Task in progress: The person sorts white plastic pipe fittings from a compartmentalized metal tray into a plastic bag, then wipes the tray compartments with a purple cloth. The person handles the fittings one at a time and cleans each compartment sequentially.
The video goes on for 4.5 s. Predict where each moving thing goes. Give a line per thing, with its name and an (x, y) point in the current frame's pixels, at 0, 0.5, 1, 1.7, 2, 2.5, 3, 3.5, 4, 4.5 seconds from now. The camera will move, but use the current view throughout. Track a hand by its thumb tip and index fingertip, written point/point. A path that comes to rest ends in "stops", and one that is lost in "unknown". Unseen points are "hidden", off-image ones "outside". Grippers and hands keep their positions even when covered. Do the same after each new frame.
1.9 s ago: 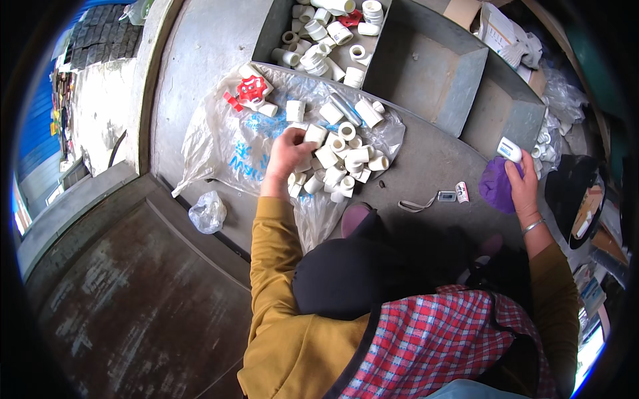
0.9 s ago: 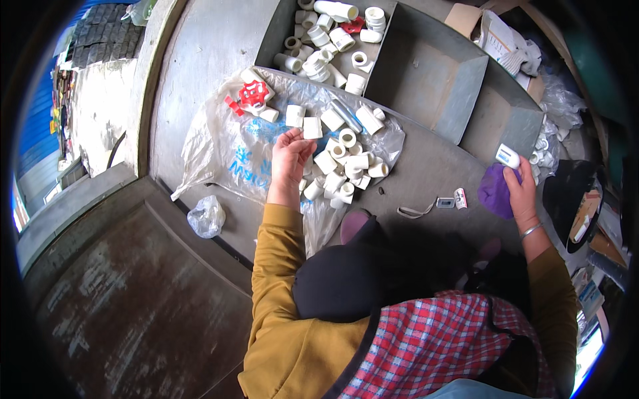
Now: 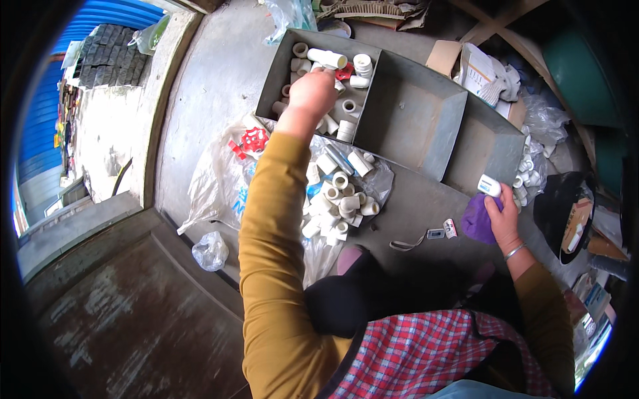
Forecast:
white pipe coupling: hidden (318, 66) (283, 182) (285, 176) stops
white valve with red handwheel: (332, 62) (332, 62) (332, 62) (332, 62) (332, 62) (332, 62) (330, 60) (273, 135) (257, 178) hidden
left hand: (328, 86)/(328, 81) (328, 75)/(313, 57) (287, 192)/(275, 172) (287, 183)/(274, 167) (265, 196)/(259, 188) (300, 103)/(295, 93) (327, 62)/(321, 54) (253, 132)/(261, 122) (247, 177)/(249, 175) (293, 106)/(282, 89)

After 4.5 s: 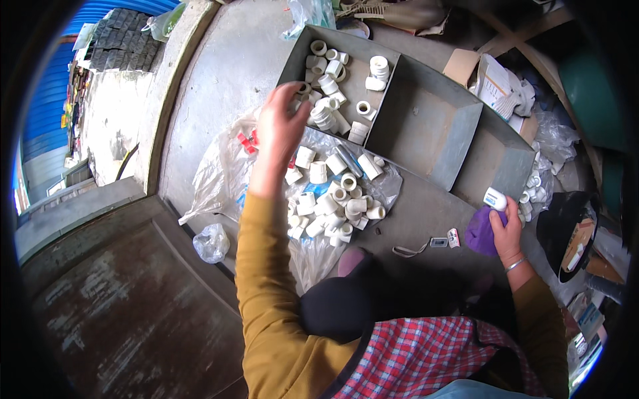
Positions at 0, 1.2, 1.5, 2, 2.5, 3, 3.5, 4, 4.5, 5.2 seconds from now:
white elbow fitting with blue label: (495, 199) (494, 200) (494, 200) (496, 199) (496, 200) (493, 202) (492, 202) (495, 200) (493, 200) (487, 209)
white pipe fitting: hidden (359, 70) (303, 59) (253, 146) hidden hidden hidden hidden hidden hidden
white pipe fitting: hidden hidden hidden hidden hidden hidden (363, 72) (293, 106) hidden hidden
white threaded elbow fitting: (379, 67) (379, 67) (379, 67) (379, 67) (379, 67) (379, 67) (382, 70) (410, 46) (405, 50) (314, 59)
left hand: (306, 103)/(296, 85) (350, 73)/(352, 67) (297, 76)/(304, 69) (250, 153)/(241, 149) (271, 113)/(265, 102) (358, 77)/(356, 62) (359, 86)/(355, 68) (283, 102)/(277, 99) (323, 91)/(322, 81) (414, 72)/(413, 66)

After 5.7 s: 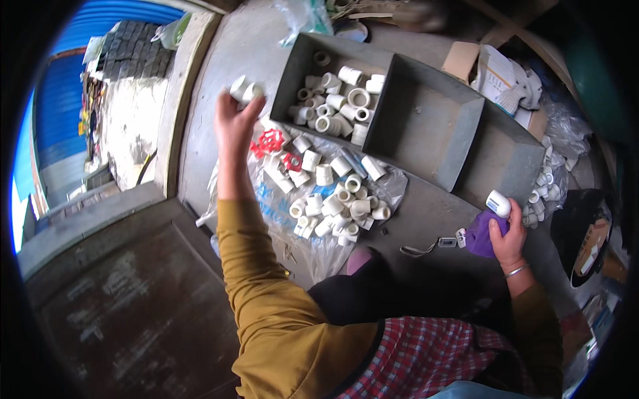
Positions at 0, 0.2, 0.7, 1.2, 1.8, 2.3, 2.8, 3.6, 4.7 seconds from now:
white threaded elbow fitting: (246, 91) (249, 161) hidden hidden hidden hidden hidden hidden hidden
white pipe fitting: hidden hidden hidden (329, 65) (268, 127) hidden hidden hidden hidden
white threaded tee fitting: (349, 75) (349, 75) (349, 75) (349, 75) (349, 75) (349, 75) (342, 65) (263, 190) (263, 190)
left hand: (263, 95)/(247, 93) (259, 160)/(253, 165) (276, 114)/(268, 104) (325, 76)/(323, 65) (288, 144)/(277, 136) (330, 66)/(330, 64) (348, 69)/(333, 61) (292, 104)/(286, 101) (334, 101)/(326, 78)

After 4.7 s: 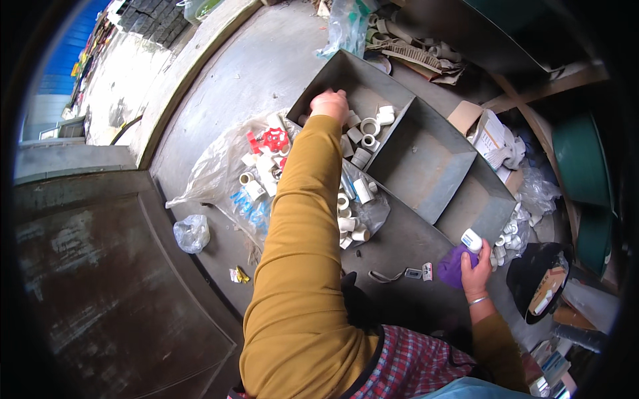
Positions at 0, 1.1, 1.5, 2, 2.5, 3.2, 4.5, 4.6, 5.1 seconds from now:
purple cloth: (452, 266) (449, 266) (451, 265) (535, 190) (441, 152) (459, 267) stops
white elbow fitting with blue label: (472, 240) (470, 240) (471, 240) (560, 142) (463, 106) (471, 240) stops
white elbow fitting: hidden hidden hidden (448, 134) (342, 148) (235, 173) stops
white pipe fitting: hidden hidden hidden hidden hidden hidden hidden (347, 96) (255, 160)
left hand: (341, 121)/(339, 98) (342, 134)/(343, 105) (360, 114)/(361, 109) (461, 157)/(466, 148) (472, 200)/(476, 190) (241, 177)/(232, 166) (344, 119)/(341, 112) (343, 110)/(336, 102) (267, 170)/(251, 159)
right hand: (465, 255)/(481, 238) (462, 254)/(479, 237) (463, 254)/(480, 237) (562, 175)/(542, 157) (467, 112)/(451, 115) (468, 249)/(481, 236) stops

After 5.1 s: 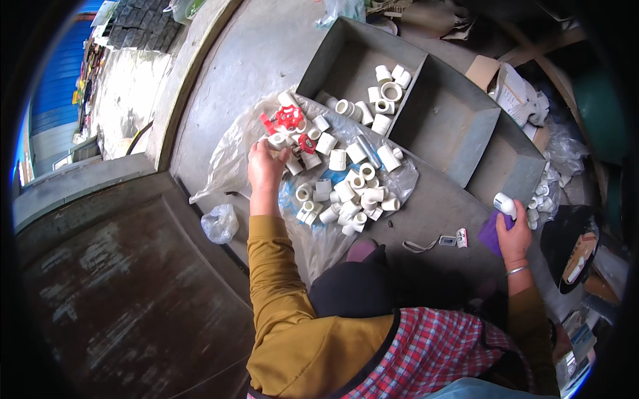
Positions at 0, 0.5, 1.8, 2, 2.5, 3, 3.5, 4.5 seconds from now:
white ribbed pipe fitting: (347, 109) (347, 109) (347, 109) (352, 111) (363, 117) (296, 143) (285, 135) hidden
small white pipe fittings: hidden hidden hidden hidden hidden (391, 96) (391, 96) (400, 76)
left hand: (287, 150)/(269, 142) (390, 91)/(402, 70) (343, 98)/(347, 74) (356, 118)/(352, 105) (364, 124)/(364, 110) (299, 149)/(295, 135) (283, 138)/(279, 136) (391, 98)/(402, 80)

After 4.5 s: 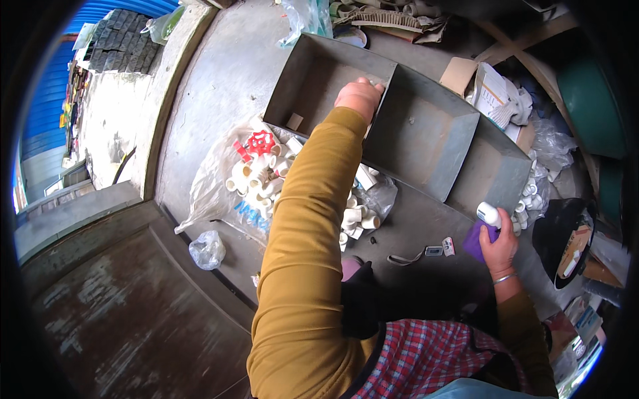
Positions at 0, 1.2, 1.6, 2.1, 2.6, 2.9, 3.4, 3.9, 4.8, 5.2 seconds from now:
purple cloth: (475, 241) (477, 240) (475, 239) (476, 241) (475, 238) (475, 239) (477, 239) (485, 241) (524, 290) (520, 296)
white elbow fitting with blue label: (488, 213) (489, 213) (489, 213) (490, 215) (490, 213) (490, 213) (490, 210) (493, 207) (528, 239) (323, 192)
small white pipe fittings: (373, 88) (299, 168) hidden hidden hidden hidden hidden hidden hidden hidden
white threaded adapter fitting: (354, 141) (354, 141) (354, 141) (354, 141) (340, 126) (256, 159) (239, 198) hidden hidden hidden
left hand: (366, 111)/(376, 90) (296, 200)/(301, 167) (314, 106)/(315, 93) (340, 125)/(354, 114) (349, 122)/(353, 108) (260, 164)/(250, 145) (237, 191)/(235, 188) (228, 191)/(233, 185) (517, 257)/(534, 230) (324, 195)/(318, 181)
right hand: (485, 229)/(500, 208) (488, 225)/(501, 206) (485, 226)/(502, 206) (485, 229)/(502, 210) (485, 226)/(501, 207) (486, 225)/(501, 206) (488, 222)/(503, 204) (492, 220)/(501, 204) (543, 264)/(526, 244) (530, 277)/(520, 255)

